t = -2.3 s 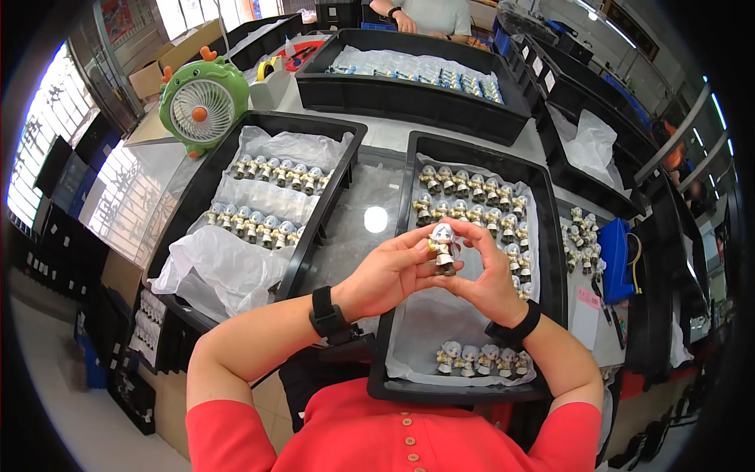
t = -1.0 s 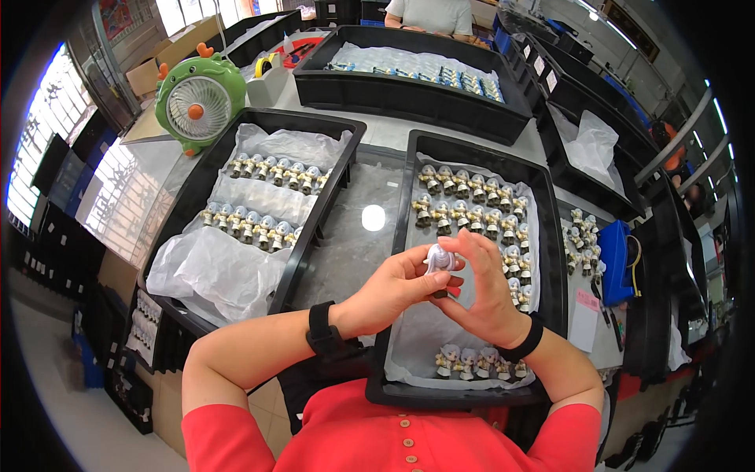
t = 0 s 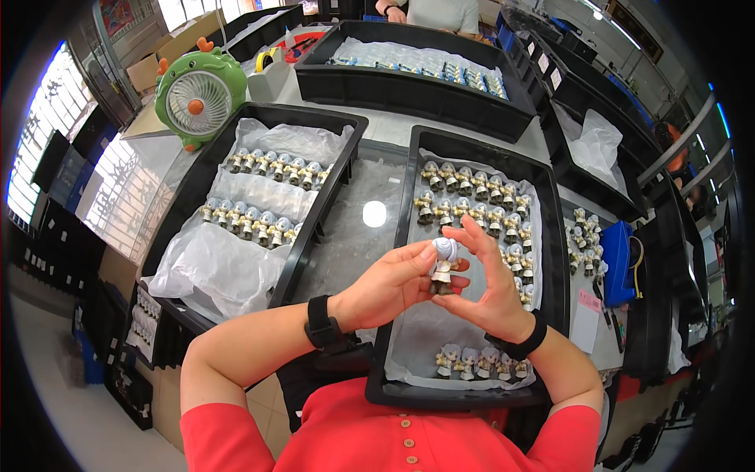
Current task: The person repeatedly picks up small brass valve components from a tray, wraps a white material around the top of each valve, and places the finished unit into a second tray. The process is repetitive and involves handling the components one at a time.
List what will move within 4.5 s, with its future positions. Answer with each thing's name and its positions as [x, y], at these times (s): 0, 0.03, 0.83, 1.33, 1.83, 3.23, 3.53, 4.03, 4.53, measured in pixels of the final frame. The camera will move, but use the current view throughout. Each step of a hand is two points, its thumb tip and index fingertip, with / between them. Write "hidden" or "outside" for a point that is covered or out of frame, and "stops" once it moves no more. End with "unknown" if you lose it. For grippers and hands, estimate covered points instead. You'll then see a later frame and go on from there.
white-haired figurine: [444, 264] [444, 265] [441, 263] [434, 271] [436, 272] [443, 262] [451, 258] [215, 296] hidden
white tissue paper sheet: [216, 268] [216, 268] [216, 268] [216, 268] [216, 268] [216, 268] [216, 268] [224, 267] [262, 217]
left hand: [433, 245]/[462, 247] [432, 244]/[462, 247] [428, 239]/[462, 247] [440, 268]/[455, 255] [439, 267]/[455, 251] [447, 278]/[448, 240] [453, 279]/[454, 247] [208, 310]/[223, 292] [201, 223]/[214, 187]
right hand: [439, 300]/[464, 218] [440, 300]/[464, 218] [440, 299]/[454, 232] [431, 308]/[442, 245] [445, 293]/[447, 248] [461, 263]/[454, 237] [466, 261]/[458, 243] [454, 268]/[447, 257] [357, 312]/[339, 301]

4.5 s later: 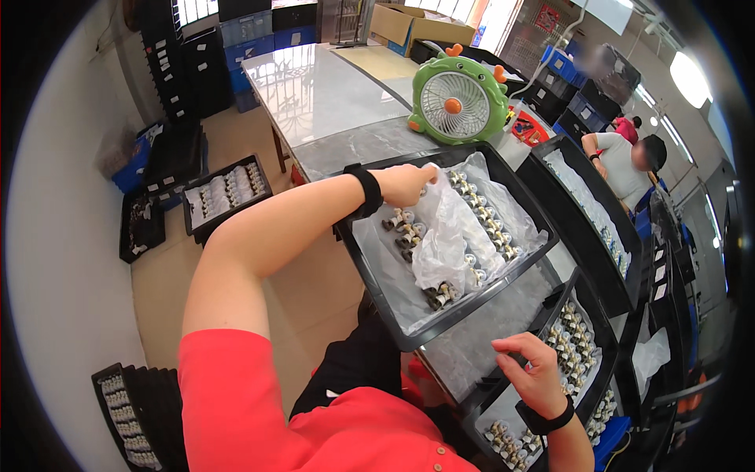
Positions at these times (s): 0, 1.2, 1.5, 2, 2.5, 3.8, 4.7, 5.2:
white tissue paper sheet: [441, 234] [426, 235] [424, 240] [409, 246] [402, 253] [400, 260] [403, 266] [403, 265]
left hand: [406, 197]/[433, 182] [378, 206]/[382, 199] [388, 205]/[388, 198] [383, 208]/[381, 187] [364, 219]/[366, 215] [356, 255]/[355, 248] [376, 270]/[390, 259] [369, 263]/[379, 247]
right hand: [502, 360]/[499, 346] [499, 401]/[498, 391] [501, 403]/[499, 392] [494, 403]/[494, 391] [490, 362]/[487, 342] [394, 333]/[399, 334] [405, 321]/[418, 314] [394, 328]/[418, 341]

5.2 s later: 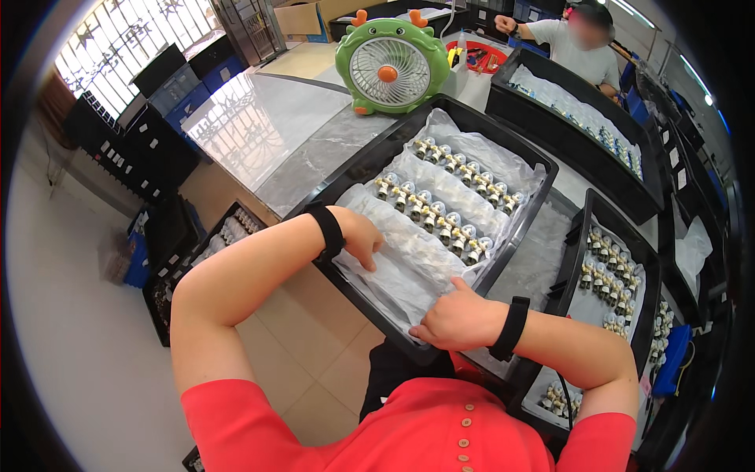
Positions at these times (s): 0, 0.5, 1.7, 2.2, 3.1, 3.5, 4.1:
white tissue paper sheet: [403, 262] [396, 242] [391, 252] stops
white-haired figurine: hidden hidden hidden [607, 358] [600, 319] [587, 321] [586, 319]
left hand: [368, 275]/[375, 250] [402, 318]/[415, 304] [600, 332]/[603, 317] [590, 350]/[588, 342] [604, 331]/[597, 300] [596, 324]/[596, 306] [595, 330]/[595, 312]
right hand: [413, 334]/[444, 334] [446, 335]/[430, 321] [601, 333]/[599, 321] [601, 371]/[606, 364] [595, 328]/[606, 305] [580, 334]/[598, 309] [578, 332]/[594, 309]

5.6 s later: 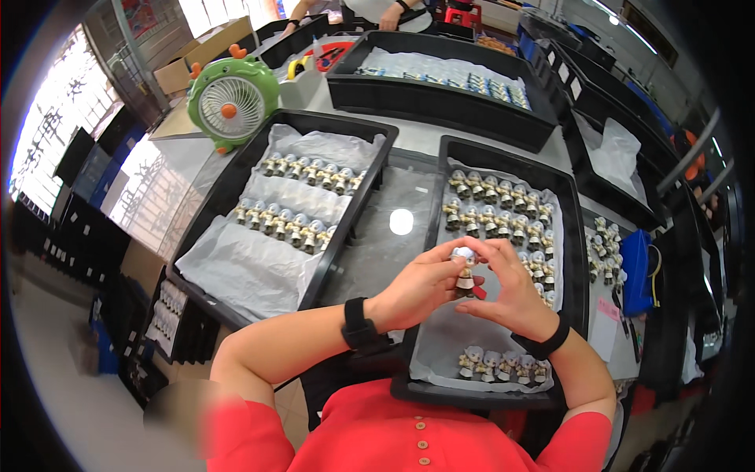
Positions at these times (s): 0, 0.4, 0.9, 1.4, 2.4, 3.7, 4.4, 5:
white-haired figurine: [464, 270] [469, 268] [471, 264] [470, 265] [471, 265] [470, 270] [466, 267] [478, 265]
left hand: [463, 257]/[480, 245] [457, 247]/[479, 238] [457, 251]/[472, 231] [457, 244]/[477, 235] [457, 251]/[472, 241] [455, 245]/[486, 252] [452, 238]/[483, 246] [483, 252]/[485, 235]
right hand: [464, 307]/[469, 242] [467, 299]/[475, 239] [467, 291]/[479, 236] [465, 294]/[479, 236] [464, 296]/[480, 240] [460, 304]/[492, 219] [463, 301]/[492, 221] [481, 291]/[486, 237]

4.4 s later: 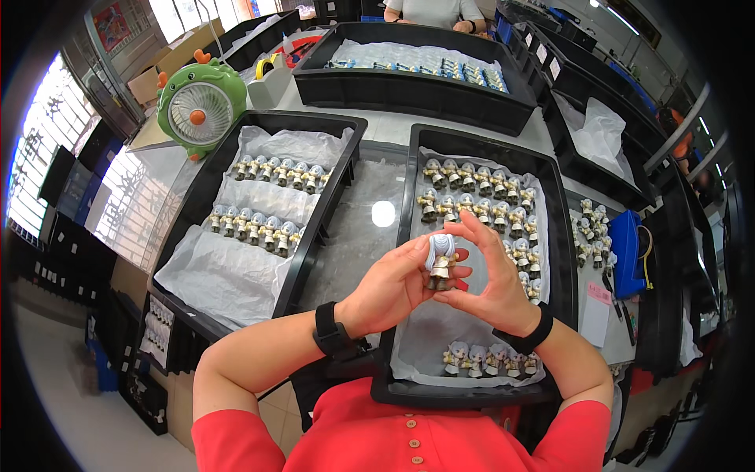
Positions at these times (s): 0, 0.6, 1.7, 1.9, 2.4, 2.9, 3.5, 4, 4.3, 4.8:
white tissue paper sheet: [221, 275] [221, 275] [243, 288] [240, 289] [243, 286] [246, 279] [219, 271] stops
white-haired figurine: [440, 262] [454, 259] [473, 236] [471, 236] [470, 237] [465, 242] [450, 255] [449, 257] [446, 257] [442, 252]
left hand: [421, 233]/[457, 238] [456, 245]/[460, 225] [255, 312]/[268, 290] [254, 324]/[265, 310] [264, 320]/[279, 290] [229, 292]/[227, 273] [381, 284]/[397, 229] [447, 264]/[457, 225] [439, 256]/[455, 229] [439, 266]/[441, 222]
right hand: [440, 298]/[463, 212] [460, 285]/[460, 228] [470, 268]/[477, 205] [471, 267]/[476, 206] [469, 268]/[473, 208] [468, 272]/[468, 213] [446, 291]/[455, 225] [443, 291]/[461, 218] [443, 292]/[459, 218] [442, 286]/[454, 223]

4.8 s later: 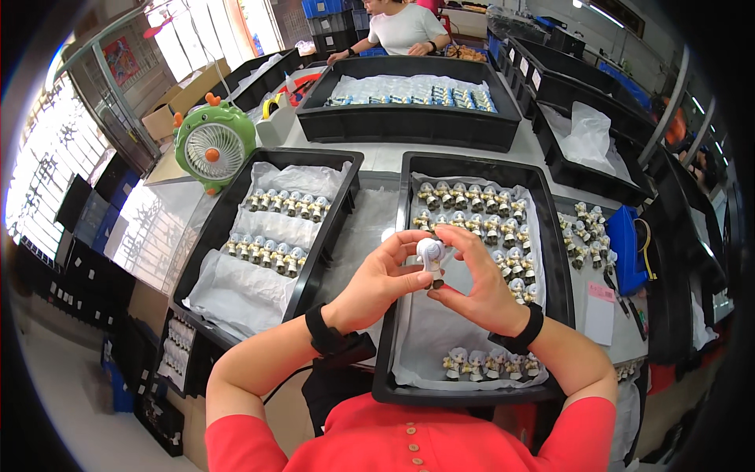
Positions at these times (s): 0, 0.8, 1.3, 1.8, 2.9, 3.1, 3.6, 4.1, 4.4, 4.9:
white-haired figurine: [432, 262] [424, 267] [428, 280] [296, 247] [273, 332] stops
white-haired figurine: [455, 362] [455, 362] [455, 362] [455, 362] [455, 362] [455, 362] [451, 363] [441, 275] [439, 271] [430, 276]
left hand: [429, 274]/[430, 237] [410, 258]/[424, 238] [441, 300]/[438, 251] [312, 256]/[305, 230] [278, 326]/[264, 321] [300, 346]/[297, 319] [443, 304]/[455, 287] [435, 277]/[442, 247] [437, 287]/[437, 249] [427, 275]/[431, 254]
right hand: [435, 294]/[439, 235] [437, 297]/[438, 253] [441, 290]/[445, 271] [458, 276]/[457, 249] [475, 241]/[471, 233] [467, 273]/[463, 261] [462, 366]/[451, 348] [448, 278]/[447, 253] [448, 279]/[447, 249] [442, 288]/[443, 248]

